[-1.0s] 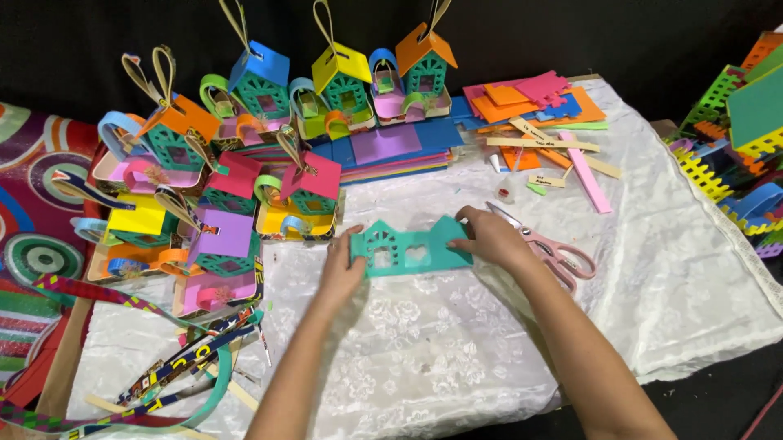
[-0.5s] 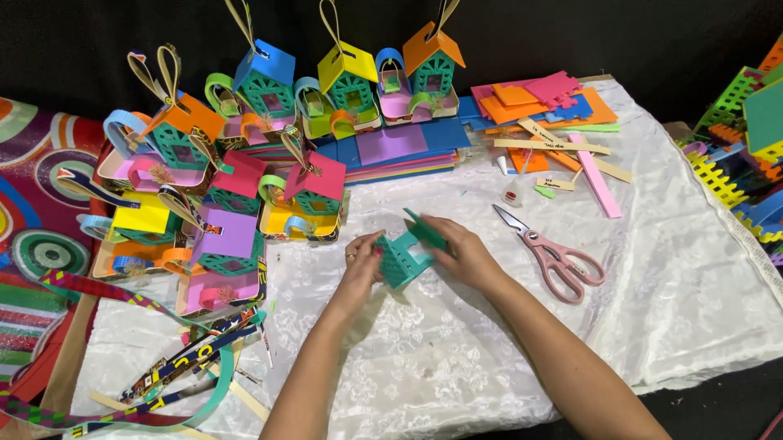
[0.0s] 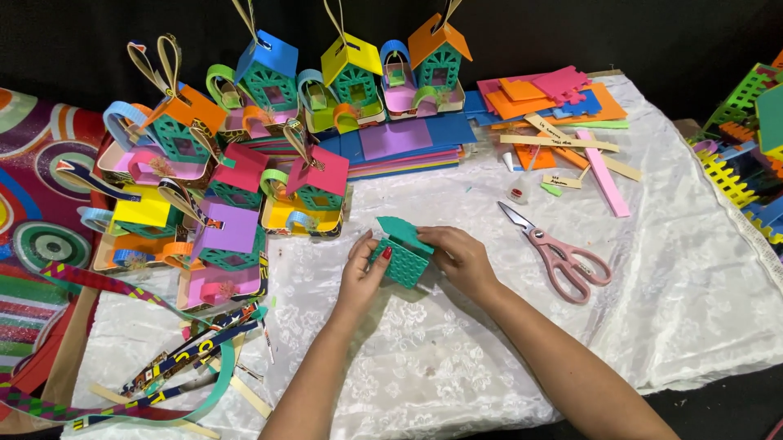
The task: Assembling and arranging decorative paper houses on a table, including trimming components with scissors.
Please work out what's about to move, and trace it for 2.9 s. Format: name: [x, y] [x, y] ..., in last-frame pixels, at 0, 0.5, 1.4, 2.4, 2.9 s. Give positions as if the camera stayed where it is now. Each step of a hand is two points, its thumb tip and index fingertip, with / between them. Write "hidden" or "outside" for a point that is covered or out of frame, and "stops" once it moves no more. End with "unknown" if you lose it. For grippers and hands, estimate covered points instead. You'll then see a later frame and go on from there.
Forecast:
teal cutout house wall piece: [403, 252] [396, 254] [396, 255] [397, 256] [393, 226]
left hand: [388, 253]/[383, 253] [386, 254]/[379, 232] [387, 254]/[376, 221] [382, 254]/[369, 221] [380, 253]/[371, 246]
right hand: [430, 244]/[415, 237] [428, 248]/[408, 244] [424, 249]/[408, 244] [424, 250]/[408, 244] [516, 185]/[563, 167]

